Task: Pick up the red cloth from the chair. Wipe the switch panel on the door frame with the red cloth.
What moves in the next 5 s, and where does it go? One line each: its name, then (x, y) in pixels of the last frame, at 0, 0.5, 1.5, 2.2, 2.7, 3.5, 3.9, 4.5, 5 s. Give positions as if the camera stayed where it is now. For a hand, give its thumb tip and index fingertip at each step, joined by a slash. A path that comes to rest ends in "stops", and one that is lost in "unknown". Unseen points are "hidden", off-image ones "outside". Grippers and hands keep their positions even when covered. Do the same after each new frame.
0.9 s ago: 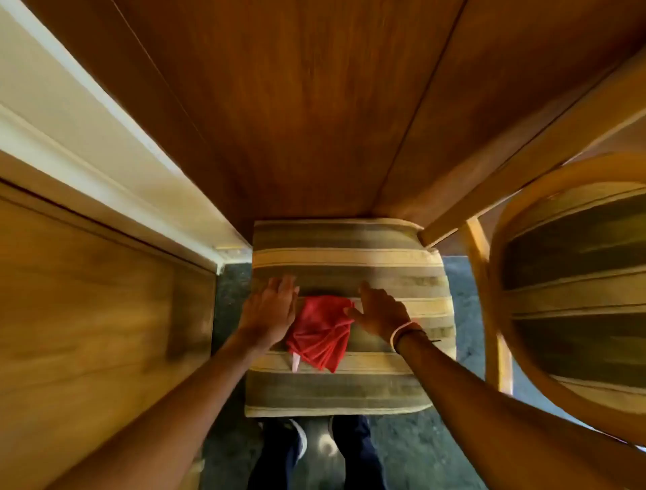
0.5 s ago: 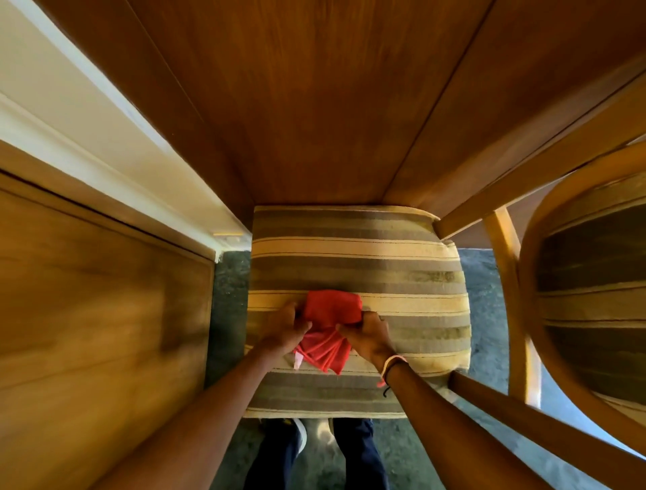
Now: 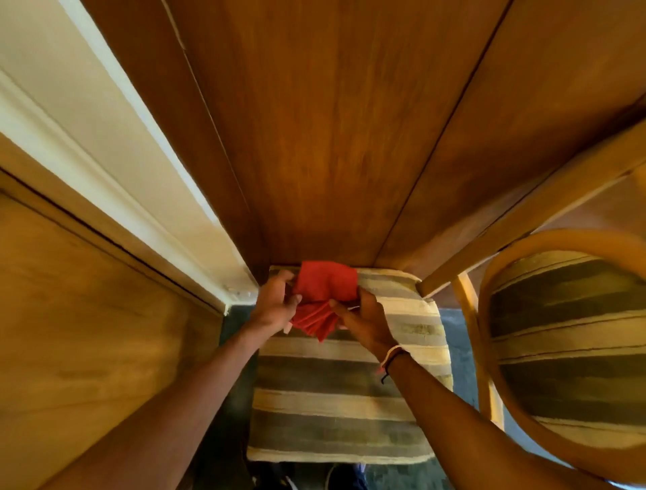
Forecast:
red cloth: (324, 295) outside hidden hidden hidden hidden hidden hidden hidden
left hand: (302, 292)/(299, 279) (163, 10)/outside unknown
right hand: (329, 300)/(339, 286) outside/(283, 20) unknown

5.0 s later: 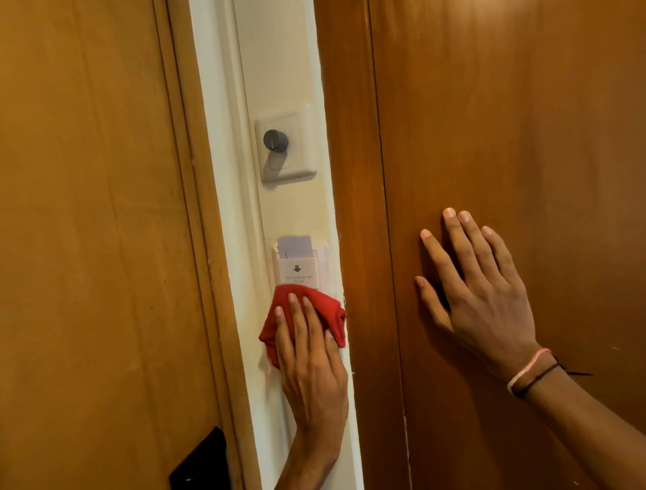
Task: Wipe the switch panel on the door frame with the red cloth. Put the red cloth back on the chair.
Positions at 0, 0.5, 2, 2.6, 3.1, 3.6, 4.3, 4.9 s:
red cloth: (304, 322) (312, 322) (296, 313) (304, 302) (330, 308) (358, 349) outside outside
left hand: (327, 335)/(302, 306) (335, 332)/(307, 305) (314, 319)/(282, 294) (328, 306)/(302, 276) (312, 305)/(297, 277) (341, 329)/(328, 304) outside outside
right hand: (424, 274)/(437, 223) (425, 275)/(438, 224) (422, 274)/(436, 223) (421, 275)/(436, 225) (421, 277)/(435, 225) (410, 345)/(422, 275) outside outside

